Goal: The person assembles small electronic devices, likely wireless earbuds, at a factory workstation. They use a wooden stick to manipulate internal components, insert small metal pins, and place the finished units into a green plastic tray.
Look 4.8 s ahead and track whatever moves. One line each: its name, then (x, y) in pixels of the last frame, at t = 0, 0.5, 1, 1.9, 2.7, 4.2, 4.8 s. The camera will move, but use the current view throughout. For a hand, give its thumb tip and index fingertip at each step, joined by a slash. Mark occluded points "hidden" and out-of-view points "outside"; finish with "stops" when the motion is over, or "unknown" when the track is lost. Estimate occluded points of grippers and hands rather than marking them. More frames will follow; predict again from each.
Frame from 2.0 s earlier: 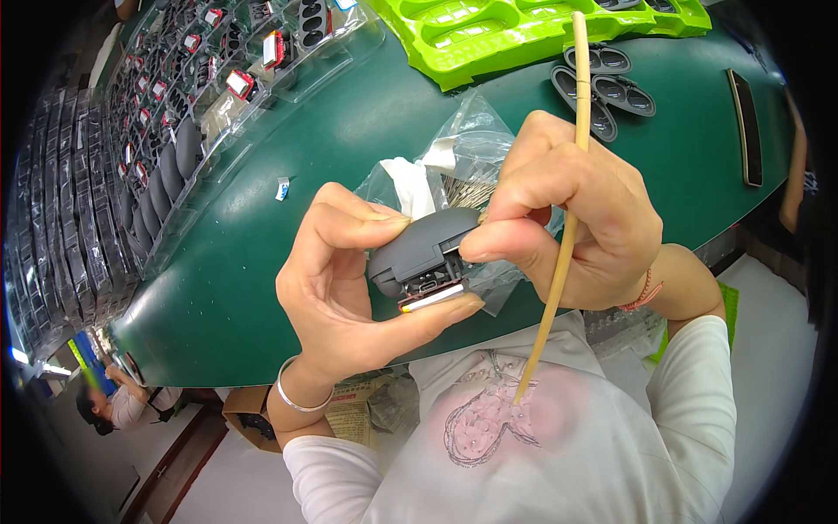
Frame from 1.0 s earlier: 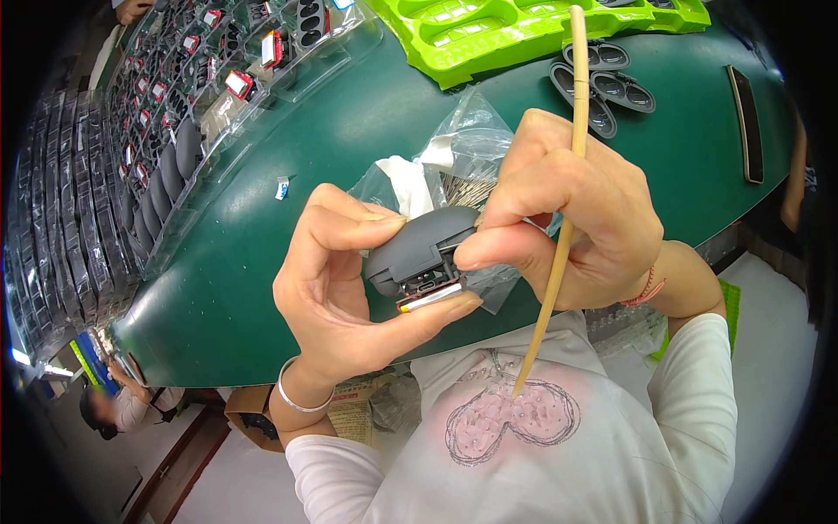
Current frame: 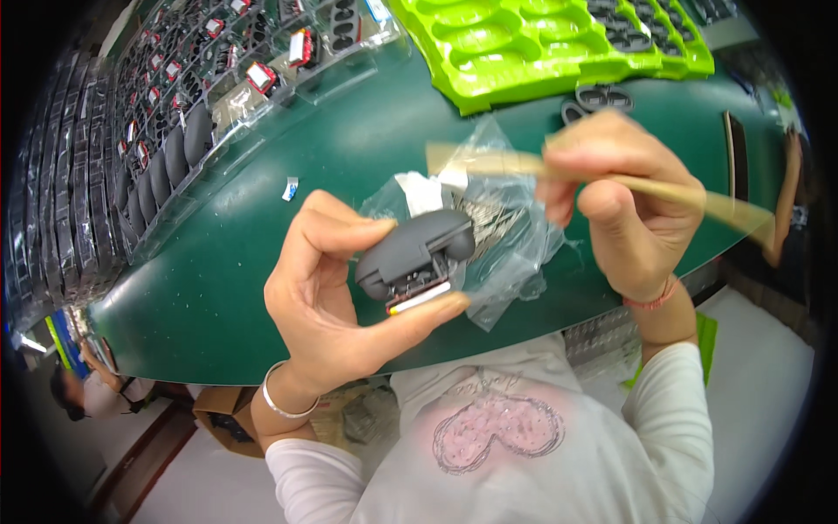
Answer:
wooden stick: (615, 181) (546, 148) (551, 151) (570, 165) (548, 154) (554, 168) (522, 233)
dark gray earbud case with lid and battery: (414, 258) (422, 252) (426, 249) (426, 250) (434, 245) (440, 238) (422, 239)
thin metal hinge pin: (445, 237) (451, 227) (455, 227) (453, 236) (465, 221) (455, 227) hidden
left hand: (452, 304)/(388, 233) (445, 305)/(369, 233) (445, 298)/(383, 228) (437, 293)/(385, 231) (445, 294)/(380, 224) (457, 293)/(391, 217) (448, 286)/(374, 231)
right hand: (621, 187)/(555, 110) (587, 110)/(538, 134) (587, 115)/(547, 140) (585, 145)/(561, 156) (585, 113)/(542, 137) (592, 135)/(557, 146) (487, 248)/(454, 196)

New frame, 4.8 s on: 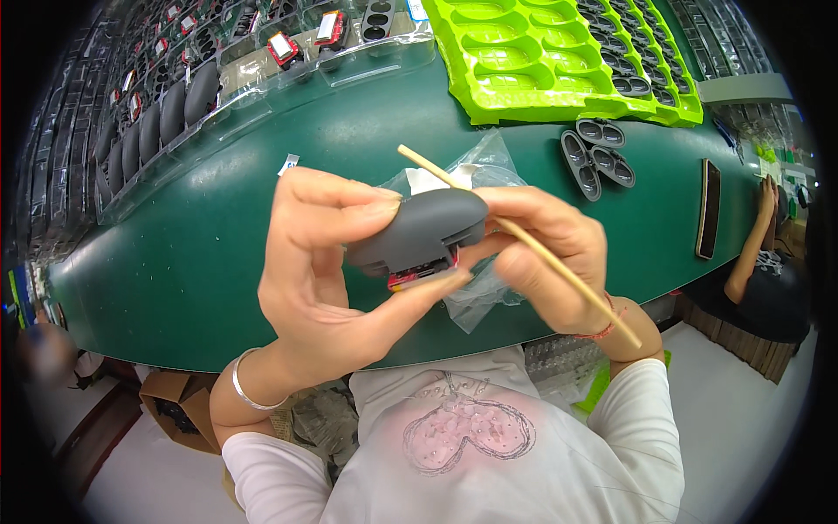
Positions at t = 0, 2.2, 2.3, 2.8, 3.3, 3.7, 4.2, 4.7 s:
wooden stick: (526, 238) (545, 234) (556, 218) (554, 217) (563, 204) (565, 205) (576, 206) (563, 216)
dark gray earbud case with lid and battery: (419, 236) (240, 67) stops
small blue and white paper scrap: (289, 162) (289, 162) (289, 162) (289, 162) (285, 193) hidden hidden hidden
left hand: (443, 284)/(392, 216) (238, 89)/(236, 70) (310, 173)/(346, 160) outside (294, 201)/(314, 182) (349, 312)/(346, 313) (243, 243)/(247, 228) (300, 39)/(261, 64)
right hand: (493, 249)/(467, 196) (497, 229)/(479, 170) (513, 208)/(497, 150) (517, 211)/(497, 151) (522, 187)/(505, 136) (528, 191)/(507, 138) (544, 184)/(515, 139) (521, 204)/(496, 187)

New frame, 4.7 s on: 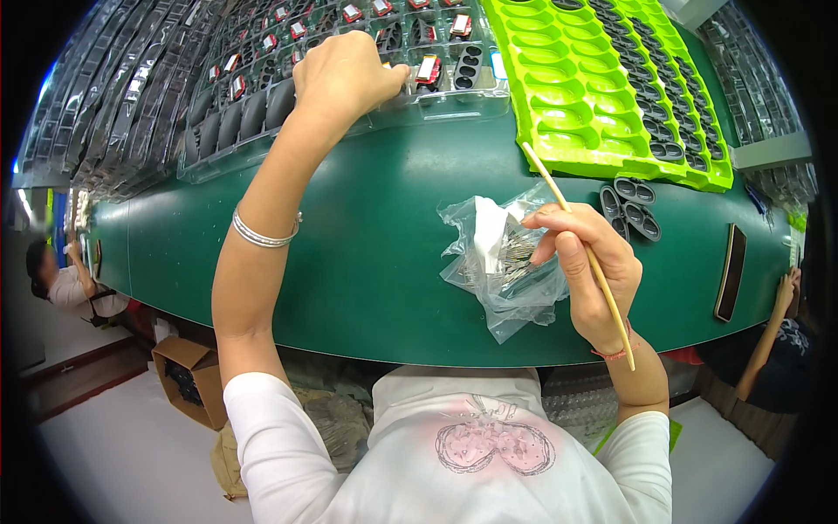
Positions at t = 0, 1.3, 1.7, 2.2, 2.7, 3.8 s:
wooden stick: (589, 249) (568, 257) (568, 252) (681, 266) (632, 261) (615, 216)
dark gray oval case lid: (613, 212) (613, 212) (613, 212) (613, 212) (611, 216) (536, 197)
left hand: (398, 73)/(361, 85) (458, 195)/(474, 170) (458, 203)/(469, 172) (449, 194)/(462, 174) (460, 214)/(466, 177) (460, 215)/(456, 154)
right hand: (558, 236)/(541, 220) (532, 251)/(527, 225) (530, 243)/(526, 214) (658, 234)/(653, 222) (599, 246)/(620, 237) (561, 228)/(576, 205)

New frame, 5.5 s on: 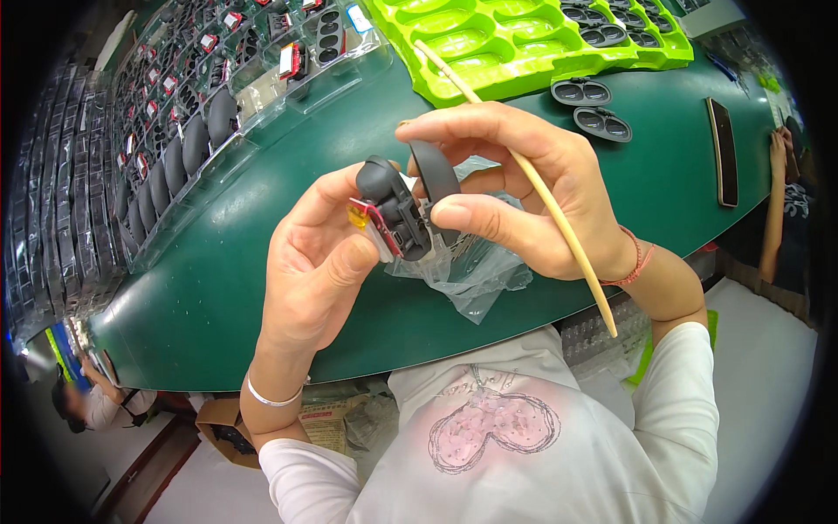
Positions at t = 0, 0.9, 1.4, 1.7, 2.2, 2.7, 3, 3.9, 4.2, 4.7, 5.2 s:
wooden stick: (537, 183) (531, 190) (521, 200) (537, 228) (550, 202) (498, 203) (529, 207) (579, 195) (572, 195) (585, 125) (536, 123)
earbud case body with red circuit board: (392, 211) (394, 228) (400, 260) (413, 273) (377, 229) (362, 202) (369, 204) (419, 259) (417, 253) (403, 248) (401, 246)
dark gray oval case lid: (435, 176) (427, 191) (406, 225) (399, 246) (363, 198) (344, 176) (355, 175) (408, 227) (404, 223) (391, 215) (394, 210)
thin metal hinge pin: hidden hidden hidden hidden hidden hidden (453, 219) (449, 231) (443, 221) (432, 207) (437, 196)
left hand: (363, 247)/(384, 166) (373, 270)/(371, 173) (407, 327)/(373, 183) (437, 304)/(415, 194) (405, 258)/(349, 192) (383, 238)/(327, 175) (395, 240)/(340, 177) (448, 297)/(389, 222) (445, 286)/(384, 218) (431, 288)/(363, 218) (433, 284)/(359, 215)
right hand: (447, 214)/(414, 130) (449, 229)/(410, 149) (447, 252)/(399, 185) (438, 260)/(429, 218) (462, 208)/(459, 172) (487, 215)/(486, 204) (476, 218)/(482, 207) (478, 234)/(481, 212) (471, 218)/(471, 188) (601, 128)/(512, 87) (580, 76)/(527, 115)

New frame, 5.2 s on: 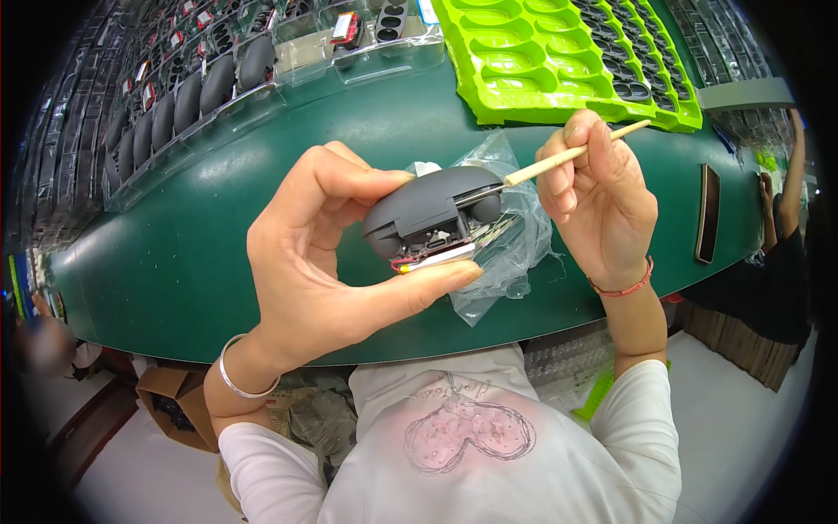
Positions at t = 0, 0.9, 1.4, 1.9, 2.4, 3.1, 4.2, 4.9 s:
wooden stick: (576, 152) (599, 162) (589, 166) (564, 158) (565, 157) (569, 161) (598, 151) (551, 226)
earbud case body with red circuit board: (435, 233) (431, 232) (439, 238) (435, 232) (435, 237) (437, 241) (449, 251) (469, 222)
dark gray oval case lid: (428, 198) (426, 201) (436, 206) (426, 198) (424, 204) (426, 208) (452, 214) (461, 195)
thin metal hinge pin: (481, 193) (472, 197) (473, 208) (477, 195) (483, 200) (486, 205) hidden hidden
left hand: (454, 277)/(404, 192) (446, 266)/(401, 201) (444, 262)/(407, 199) (451, 261)/(405, 187) (448, 263)/(406, 191) (449, 268)/(407, 196) (450, 296)/(414, 205) (443, 236)/(438, 169)
right hand: (621, 123)/(573, 143) (612, 153)/(583, 156) (605, 154)/(577, 160) (603, 135)/(564, 150) (601, 132)/(567, 153) (604, 138)/(570, 156) (641, 140)/(599, 134) (481, 233)/(484, 202)

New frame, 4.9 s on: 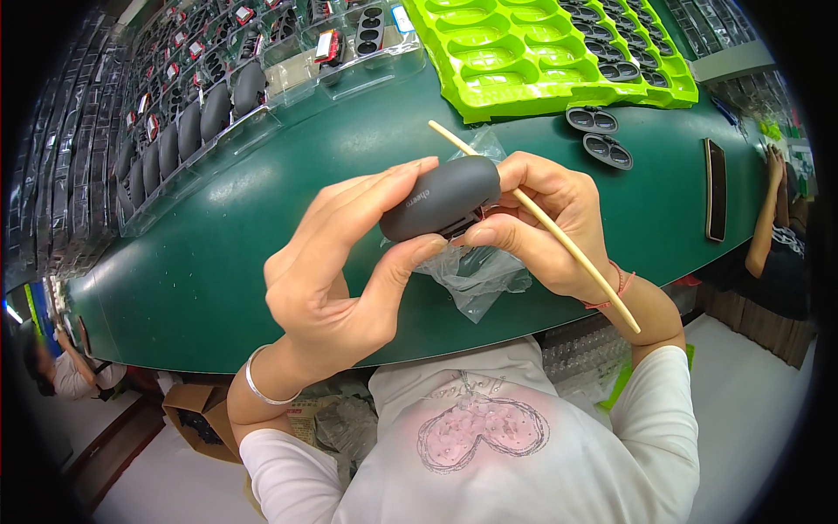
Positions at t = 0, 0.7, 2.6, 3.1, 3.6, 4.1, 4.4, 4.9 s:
wooden stick: (540, 216) (541, 211) (544, 223) (535, 218) (529, 225) (654, 189) (642, 190) (598, 189)
earbud case body with red circuit board: (453, 220) (456, 213) (286, 66) stops
earbud case body with red circuit board: (329, 47) (329, 47) (341, 125) (366, 165) (383, 174) (381, 183) (384, 189) (421, 253)
dark gray oval case lid: (439, 195) (438, 189) (285, 62) stops
dark gray oval case lid: (608, 152) (608, 152) (608, 152) (608, 152) (608, 152) (605, 151) (600, 152) (514, 210)
left hand: (434, 236)/(417, 172) (427, 230)/(416, 159) (302, 117)/(338, 74) (326, 168)/(371, 124) (369, 190)/(379, 138) (367, 203)/(367, 145) (374, 201)/(374, 149) (414, 290)/(415, 196)
right hand: (471, 230)/(471, 200) (475, 215)/(469, 182) (488, 203)/(469, 172) (483, 206)/(455, 178) (473, 213)/(456, 182) (608, 149)/(626, 138) (603, 176)/(623, 160) (545, 237)/(533, 202)

